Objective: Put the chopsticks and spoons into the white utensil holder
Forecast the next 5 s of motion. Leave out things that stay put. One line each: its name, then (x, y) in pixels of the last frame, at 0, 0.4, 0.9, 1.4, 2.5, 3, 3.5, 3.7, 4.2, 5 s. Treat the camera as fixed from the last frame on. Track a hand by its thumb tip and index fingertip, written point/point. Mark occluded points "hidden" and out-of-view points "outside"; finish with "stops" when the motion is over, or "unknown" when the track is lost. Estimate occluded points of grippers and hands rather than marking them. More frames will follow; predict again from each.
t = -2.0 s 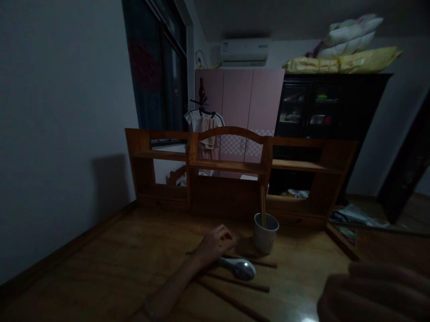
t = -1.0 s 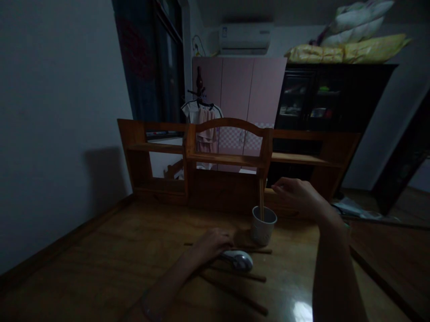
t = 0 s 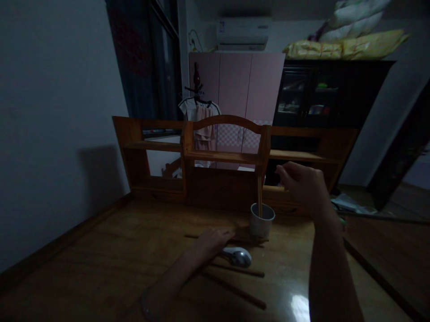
light wooden chopstick: (243, 238) (240, 220) (229, 212) (223, 206) (223, 202) (220, 198) (206, 199) (214, 199) (224, 199) (223, 199)
light wooden chopstick: (235, 269) (235, 269) (235, 269) (235, 269) (235, 269) (239, 265) (250, 189) (244, 188) (241, 201) (236, 208)
left hand: (226, 240)/(235, 238) (215, 226)/(230, 218) (220, 219)/(224, 217) (216, 214)/(219, 215) (215, 213)/(220, 214) (215, 214)/(219, 212) (211, 207)/(212, 207) (217, 207)/(217, 209) (224, 213)/(223, 213) (225, 214)/(222, 214)
right hand: (280, 168)/(280, 176) (272, 170)/(267, 176) (254, 220)/(253, 205) (265, 227)/(261, 214) (257, 276)/(248, 270) (269, 282)/(261, 274) (260, 161)/(260, 164) (249, 157)/(248, 162) (245, 174)/(243, 175) (237, 181)/(235, 181)

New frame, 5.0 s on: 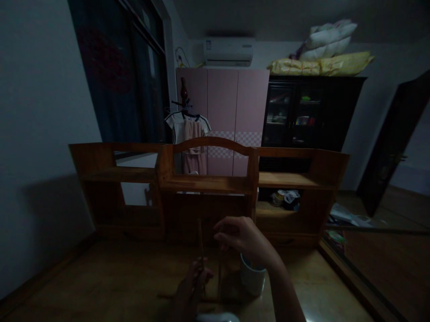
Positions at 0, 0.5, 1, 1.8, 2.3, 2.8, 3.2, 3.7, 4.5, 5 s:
light wooden chopstick: (202, 255) (204, 254) (205, 256) (209, 256) (204, 258) (207, 265) (211, 270) (213, 265) stops
light wooden chopstick: (220, 264) (216, 265) (213, 265) (207, 262) (207, 261) (209, 267) (212, 271) (214, 266) stops
left hand: (206, 270)/(205, 263) (208, 271)/(208, 265) (206, 271)/(209, 266) (206, 277)/(208, 265) (206, 272)/(213, 277) (209, 283)/(215, 274) (208, 285)/(216, 272) (212, 287)/(217, 276) (212, 290)/(217, 283) (211, 291)/(215, 284)
right hand: (217, 237)/(215, 234) (216, 239)/(214, 233) (211, 241)/(209, 237) (207, 241)/(208, 240) (204, 243)/(206, 242) (207, 250)/(208, 249) (214, 250)/(215, 250) (213, 253)/(213, 254) stops

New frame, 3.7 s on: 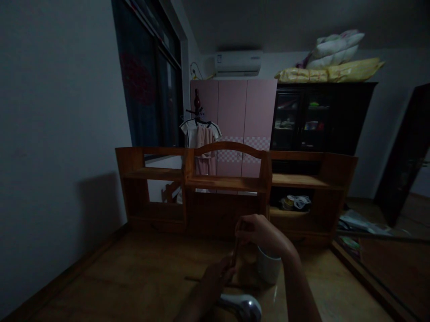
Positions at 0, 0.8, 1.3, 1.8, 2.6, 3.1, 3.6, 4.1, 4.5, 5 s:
light wooden chopstick: (236, 249) (234, 250) (234, 249) (233, 249) (232, 248) (233, 249) (233, 248) (232, 248) (230, 246) (259, 220)
light wooden chopstick: (237, 250) (235, 251) (235, 250) (234, 250) (234, 249) (233, 250) (234, 249) (233, 249) (232, 247) (260, 221)
left hand: (235, 269)/(237, 261) (234, 272)/(238, 268) (233, 273)/(235, 270) (233, 275)/(236, 271) (234, 274)/(238, 274) (234, 274)/(238, 273) (233, 274)/(237, 272) (233, 276)/(236, 275) (233, 275)/(235, 274) (236, 277)/(239, 258)
right hand: (238, 235)/(238, 236) (237, 235)/(237, 236) (238, 235)/(237, 235) (236, 236)/(238, 237) (233, 238)/(235, 239) (231, 239)/(232, 239) (234, 235)/(234, 237) (233, 237)/(232, 238) (229, 235)/(230, 237) (276, 212)/(272, 208)

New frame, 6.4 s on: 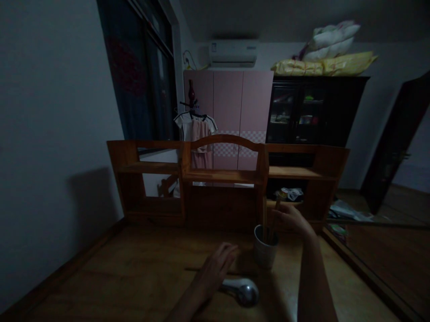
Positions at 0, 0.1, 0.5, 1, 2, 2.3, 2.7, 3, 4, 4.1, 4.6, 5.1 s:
light wooden chopstick: (274, 220) (273, 221) (272, 221) (276, 211) stops
light wooden chopstick: (276, 221) (275, 222) (274, 222) (277, 211) stops
dark wooden chopstick: (228, 273) (228, 273) (228, 273) (228, 273) (228, 273) (228, 273) (222, 268) (220, 257) (207, 228) (207, 226) (219, 236) (220, 236)
dark wooden chopstick: hidden hidden outside outside outside outside outside outside (236, 237) (230, 232) (225, 239) (225, 241)
left hand: (234, 256)/(240, 247) (233, 256)/(240, 247) (232, 255)/(240, 247) (247, 311)/(238, 278) (246, 300)/(236, 279) (238, 270)/(239, 269) (232, 268)/(232, 268) (227, 256)/(231, 252) (209, 237)/(212, 233) (209, 237)/(213, 234) (220, 240)/(223, 239) (219, 242)/(222, 238)

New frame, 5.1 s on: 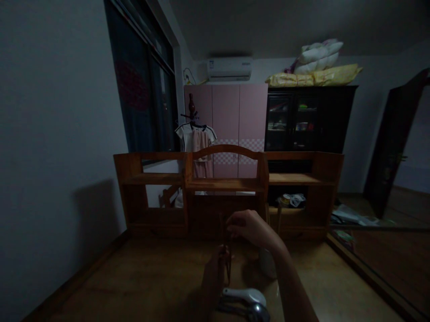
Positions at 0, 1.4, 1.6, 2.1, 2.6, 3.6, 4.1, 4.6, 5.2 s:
dark wooden chopstick: (224, 245) (231, 250) (231, 250) (235, 247) (234, 247) (232, 246) (241, 237) (290, 215) (282, 230)
dark wooden chopstick: (230, 250) (234, 251) (234, 251) (236, 249) (235, 248) (233, 247) (242, 238) (292, 216) (284, 231)
left hand: (224, 252)/(226, 248) (234, 261)/(236, 250) (234, 262)/(235, 249) (237, 264)/(239, 262) (235, 262)/(238, 265) (234, 262)/(237, 265) (236, 266)/(239, 263) (236, 262)/(238, 261) (234, 264)/(237, 259)
right hand: (229, 228)/(228, 228) (230, 229)/(233, 230) (230, 230)/(232, 230) (237, 225)/(237, 226) (235, 224)/(237, 226) (231, 225)/(233, 227) (248, 215)/(247, 216) (315, 198)/(315, 200) (288, 214)/(288, 218)

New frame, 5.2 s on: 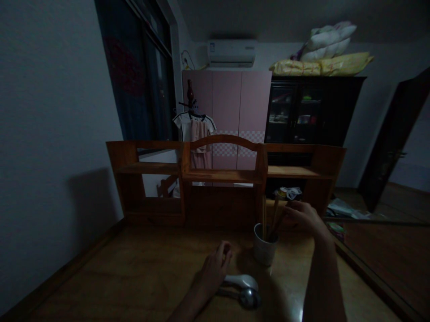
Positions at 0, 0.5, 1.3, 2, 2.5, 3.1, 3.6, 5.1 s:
dark wooden chopstick: (278, 222) (284, 223) (289, 218) stops
dark wooden chopstick: (279, 223) (285, 224) (290, 219) stops
white ceramic spoon: (242, 281) (242, 281) (243, 280) (236, 257) (221, 235) (228, 234) (231, 239) (236, 252)
left hand: (229, 252)/(232, 247) (229, 253)/(232, 248) (247, 308)/(240, 275) (238, 265)/(237, 262) (218, 247)/(224, 228) (225, 247)/(231, 236) (229, 251)/(233, 238) (234, 263)/(234, 260)
right hand: (285, 206)/(285, 210) (287, 213)/(289, 216) (303, 196)/(310, 196) (300, 188)/(298, 189) (235, 214)/(239, 218) (237, 226)/(234, 228) (236, 229)/(236, 234) unknown

